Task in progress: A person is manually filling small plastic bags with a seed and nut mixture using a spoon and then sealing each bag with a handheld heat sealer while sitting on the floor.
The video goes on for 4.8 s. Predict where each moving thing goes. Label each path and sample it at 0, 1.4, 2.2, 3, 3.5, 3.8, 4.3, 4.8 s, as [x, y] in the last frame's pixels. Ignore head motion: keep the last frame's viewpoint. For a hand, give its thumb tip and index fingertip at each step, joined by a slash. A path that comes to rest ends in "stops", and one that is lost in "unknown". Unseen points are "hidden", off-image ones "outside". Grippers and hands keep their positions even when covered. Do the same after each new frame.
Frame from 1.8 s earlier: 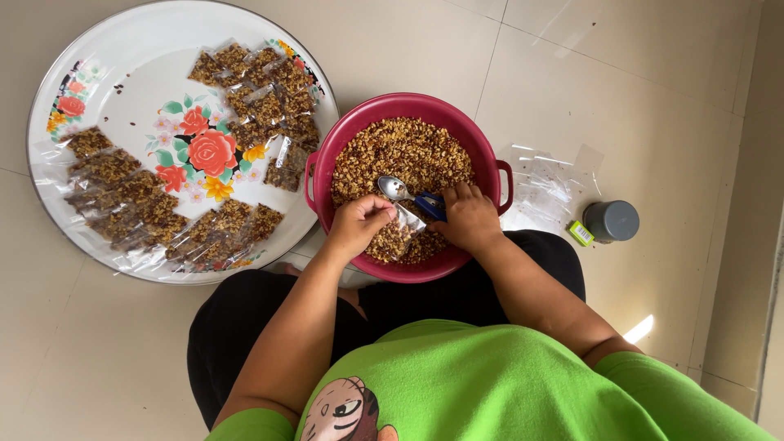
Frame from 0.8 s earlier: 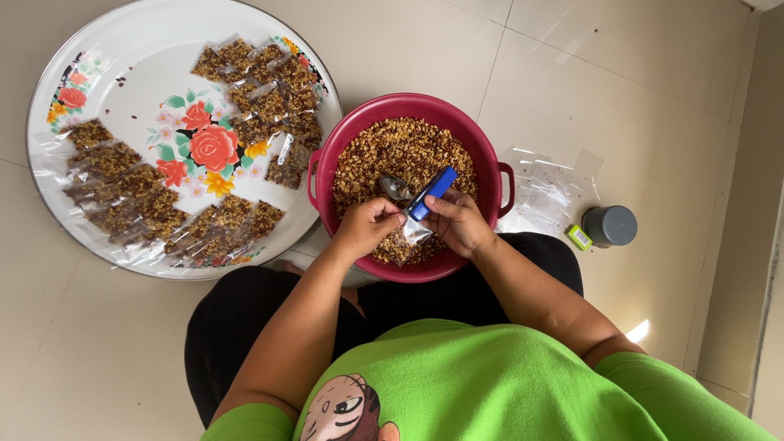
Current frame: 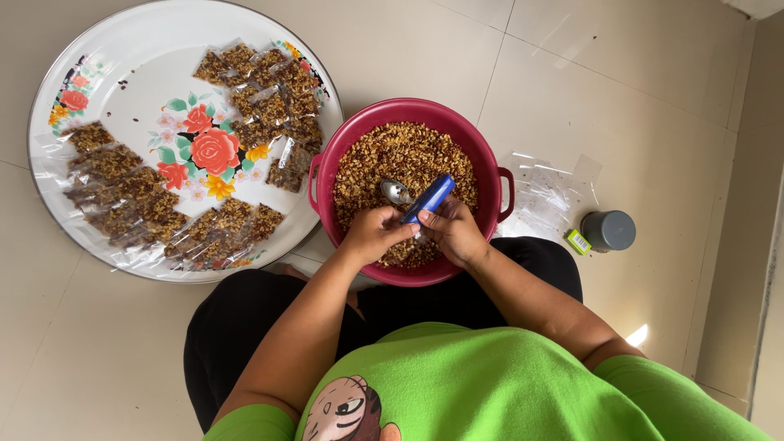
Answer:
blue handheld sealer: [429, 198] [432, 199] [449, 186] [437, 198] stops
small clear bag of seed mixture: [410, 243] [412, 241] [410, 226] stops
right hand: [418, 210]/[420, 202] [419, 217]/[426, 205] [446, 191]/[446, 187] [426, 210]/[428, 197] [420, 218]/[427, 198] stops

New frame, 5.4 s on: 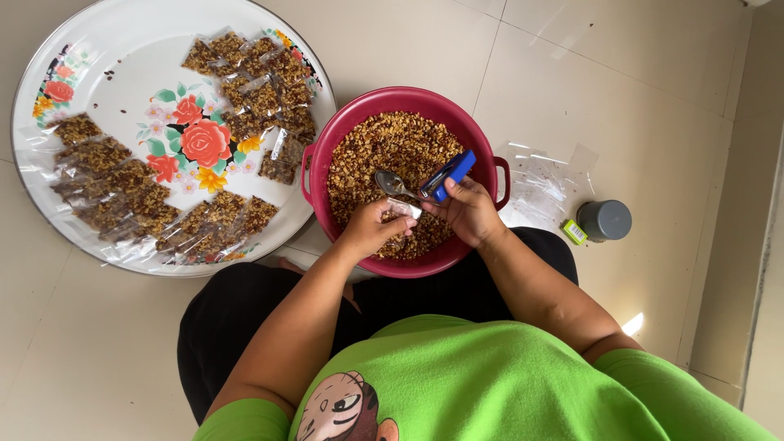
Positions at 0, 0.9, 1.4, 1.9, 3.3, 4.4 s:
blue handheld sealer: [448, 175] [435, 189] [433, 190] [435, 190] [442, 184] [433, 198]
small clear bag of seed mixture: [402, 218] [401, 215] [402, 218] [402, 217] [402, 213] [391, 188]
left hand: [412, 222]/[409, 213] [414, 225]/[411, 220] [417, 232]/[408, 219] [416, 231]/[410, 220] [405, 230]/[405, 212] [399, 206]/[391, 185]
right hand: [448, 175]/[442, 179] [419, 208]/[425, 189] [417, 212]/[425, 190] [416, 211]/[424, 190] [430, 200]/[437, 185] [432, 211]/[434, 187]

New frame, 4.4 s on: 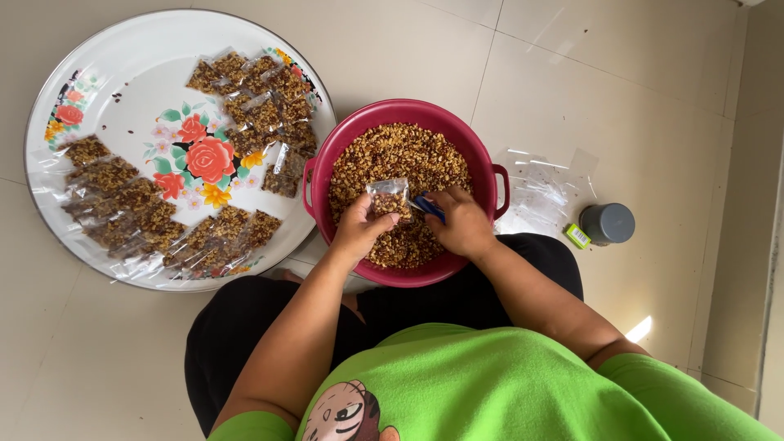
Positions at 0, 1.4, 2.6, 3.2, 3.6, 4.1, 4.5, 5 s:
small clear bag of seed mixture: [388, 200] [404, 215] [409, 224] [407, 228] stops
left hand: [396, 217]/[388, 197] [407, 228]/[395, 235] [407, 230]/[402, 207] [403, 234]/[401, 223] [403, 231]/[401, 225] [403, 220]/[403, 215] [401, 228]/[401, 223] [406, 223]/[402, 220]
right hand: [430, 221]/[432, 197] [404, 226]/[411, 222] [406, 241]/[411, 229] [408, 235]/[407, 229] [405, 231]/[407, 226] [406, 225]/[406, 220] [409, 227]/[407, 218] [413, 227]/[414, 222]

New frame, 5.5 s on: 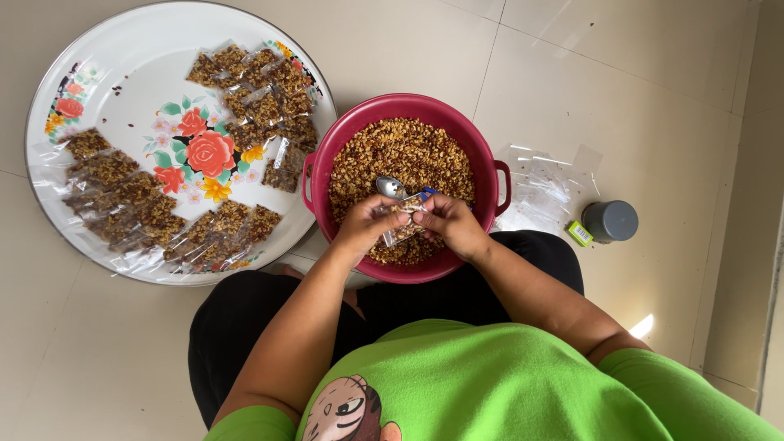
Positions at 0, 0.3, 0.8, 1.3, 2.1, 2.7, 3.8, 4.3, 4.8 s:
small clear bag of seed mixture: [403, 223] [402, 219] [406, 217] [410, 227] [413, 222] [416, 224] [416, 220] [415, 209] [411, 208]
left hand: [405, 215]/[401, 211] [410, 223]/[407, 218] [404, 209]/[403, 213] [412, 221]/[406, 225] [409, 217]/[405, 206] [414, 233]/[407, 226] [405, 216]/[400, 219] [405, 214]/[399, 208] [408, 223]/[403, 207]
right hand: [414, 216]/[421, 217] [414, 210]/[418, 218] [410, 218]/[419, 214] [414, 218]/[420, 218] [406, 222]/[415, 222] [413, 213]/[420, 220] [416, 215]/[422, 216] [424, 221]/[415, 212] [413, 219]/[418, 197]

